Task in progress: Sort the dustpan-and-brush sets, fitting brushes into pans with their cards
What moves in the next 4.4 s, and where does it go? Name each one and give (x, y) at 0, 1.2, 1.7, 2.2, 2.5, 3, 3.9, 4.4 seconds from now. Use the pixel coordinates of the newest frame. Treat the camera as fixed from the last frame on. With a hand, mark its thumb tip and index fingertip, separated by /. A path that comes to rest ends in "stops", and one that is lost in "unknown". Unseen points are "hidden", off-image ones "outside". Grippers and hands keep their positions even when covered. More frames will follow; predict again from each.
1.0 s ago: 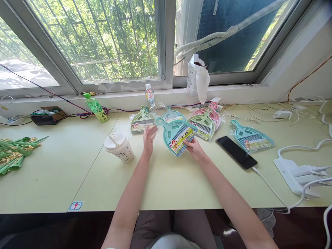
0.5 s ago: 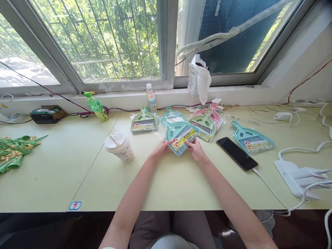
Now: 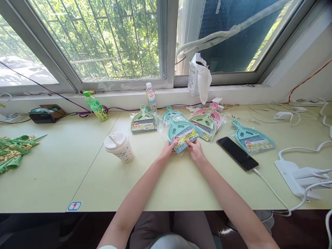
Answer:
teal dustpan and brush set: (181, 134) (182, 131) (180, 135) (169, 144) (182, 133) (181, 134) (169, 130) (178, 138)
clear plastic bag: (171, 128) (175, 127) (173, 131) (166, 142) (178, 133) (178, 133) (168, 131) (176, 135)
left hand: (179, 141)/(178, 138) (180, 140)/(179, 136) (155, 130)/(170, 129) unknown
right hand: (186, 139)/(188, 136) (187, 139)/(189, 135) (187, 141)/(186, 137) (178, 149)/(175, 144) (185, 140)/(187, 137) (185, 139)/(187, 137) (194, 138)/(192, 130) (191, 137)/(191, 137)

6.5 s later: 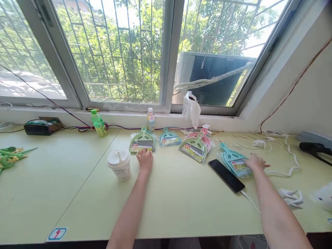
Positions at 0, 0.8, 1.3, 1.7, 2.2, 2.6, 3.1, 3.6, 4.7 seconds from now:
green dustpan: (143, 142) (171, 151) (167, 152) (168, 151) (168, 151) (160, 148) (166, 150) (168, 150) (174, 159)
green brush with grey bristles: (143, 140) (172, 150) (167, 152) (168, 151) (168, 151) (161, 148) (167, 151) (169, 150) (175, 159)
yellow-green label card: (141, 149) (175, 159) (167, 161) (169, 160) (169, 160) (193, 166) (230, 174) stops
clear plastic bag: (142, 143) (171, 152) (168, 154) (168, 153) (169, 153) (162, 151) (167, 152) (168, 151) (169, 156)
left hand: (150, 154)/(151, 153) (170, 158)/(172, 155) (158, 152)/(158, 151) (159, 152)/(159, 148) (158, 152)/(158, 148) (152, 150)/(152, 149) (158, 151)/(159, 148) (153, 149)/(161, 150) (154, 147)/(154, 146)

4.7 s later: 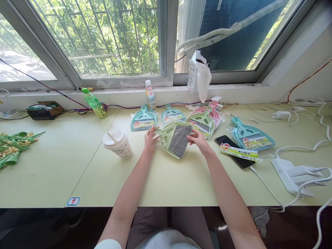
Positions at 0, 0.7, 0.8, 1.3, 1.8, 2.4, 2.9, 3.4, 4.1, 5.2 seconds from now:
green dustpan: (175, 138) (192, 126) (194, 123) (195, 123) (171, 134) (179, 139) (167, 140) (169, 144) (181, 154) (181, 144)
green brush with grey bristles: (176, 138) (193, 127) (195, 125) (196, 124) (172, 136) (180, 138) (200, 147) (194, 149) (184, 154) (181, 145)
clear plastic bag: (169, 136) (157, 138) (157, 138) (126, 125) (124, 127) stops
left hand: (153, 126)/(154, 125) (143, 129)/(143, 131) (143, 130)/(143, 132) (137, 132)/(137, 132) (158, 130)/(160, 130) (174, 138)/(176, 131) (155, 131)/(157, 133) (159, 135)/(159, 137) (168, 141)/(170, 138) (172, 136)/(170, 127)
right hand: (186, 136)/(186, 131) (202, 129)/(207, 127) (204, 129)/(210, 128) (203, 131)/(210, 130) (187, 134)/(188, 127) (182, 134)/(181, 136) (196, 131)/(195, 138) (188, 139)/(191, 140) (178, 143)/(181, 143) (179, 137)/(179, 137)

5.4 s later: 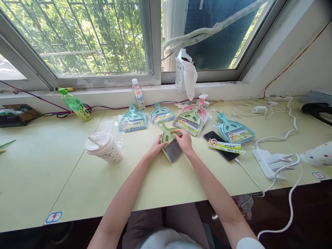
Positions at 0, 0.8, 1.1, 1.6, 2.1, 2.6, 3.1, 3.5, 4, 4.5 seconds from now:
green dustpan: (171, 142) (163, 132) (164, 134) (160, 131) (163, 132) (168, 131) (179, 126) (174, 129) (170, 133) (165, 136)
green brush with grey bristles: (171, 142) (164, 133) (164, 135) (159, 129) (163, 130) (167, 129) (178, 124) (173, 127) (168, 132) (164, 135)
yellow-green label card: (225, 146) (187, 163) (188, 126) (163, 135) (168, 137) (173, 135) (182, 130) (178, 132) (174, 137) (169, 139)
clear plastic bag: (112, 129) (112, 129) (112, 129) (112, 129) (112, 129) (115, 131) (135, 126) (141, 134) (135, 127) (143, 128)
left hand: (168, 141)/(167, 134) (159, 136)/(157, 131) (158, 135)/(157, 130) (159, 138)/(156, 130) (162, 138)/(159, 131) (129, 138)/(126, 130) (137, 138)/(145, 139) (151, 137)/(151, 132) (135, 137)/(141, 134) (142, 136)/(147, 130)
right hand: (176, 131)/(175, 130) (191, 166)/(184, 156) (192, 136)/(186, 129) (169, 140)/(169, 129) (169, 139)/(170, 134) (174, 138)/(175, 132) (181, 134)/(183, 129) (178, 135)/(180, 130) (176, 138)/(177, 132) (172, 141)/(173, 135)

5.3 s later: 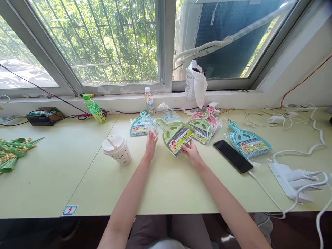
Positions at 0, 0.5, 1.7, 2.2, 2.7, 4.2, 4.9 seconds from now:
clear plastic bag: (162, 118) (170, 125) (176, 130) (177, 131) (180, 136) stops
left hand: (153, 133)/(150, 128) (168, 139)/(171, 139) (175, 144)/(171, 136) (173, 141)/(172, 138) (175, 145)/(173, 139) (173, 144)/(171, 138) (175, 145)/(174, 139)
right hand: (181, 145)/(183, 138) (179, 145)/(183, 140) (181, 144)/(184, 139) (181, 144)/(185, 139) (190, 140)/(190, 139) (186, 142)/(188, 138) (188, 143)/(190, 137)

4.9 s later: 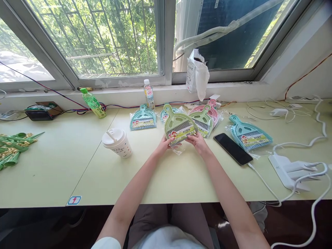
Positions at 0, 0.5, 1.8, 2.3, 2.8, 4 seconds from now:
green dustpan: (179, 127) (175, 126) (176, 132) (177, 131) (180, 129) outside
green brush with grey bristles: (179, 125) (175, 124) (175, 130) (177, 130) (180, 128) outside
yellow-green label card: (182, 133) (177, 132) (177, 137) (178, 137) (180, 136) outside
clear plastic bag: (179, 129) (175, 129) (176, 133) (177, 132) (180, 130) outside
left hand: (175, 138)/(174, 132) (170, 136)/(168, 129) (171, 140)/(174, 139) (171, 141)/(173, 139) (172, 138)/(162, 125) (202, 147)/(205, 146)
right hand: (188, 136)/(190, 130) (189, 134)/(187, 133) (193, 133)/(190, 130) (191, 134)/(190, 128) (191, 134)/(191, 131) outside

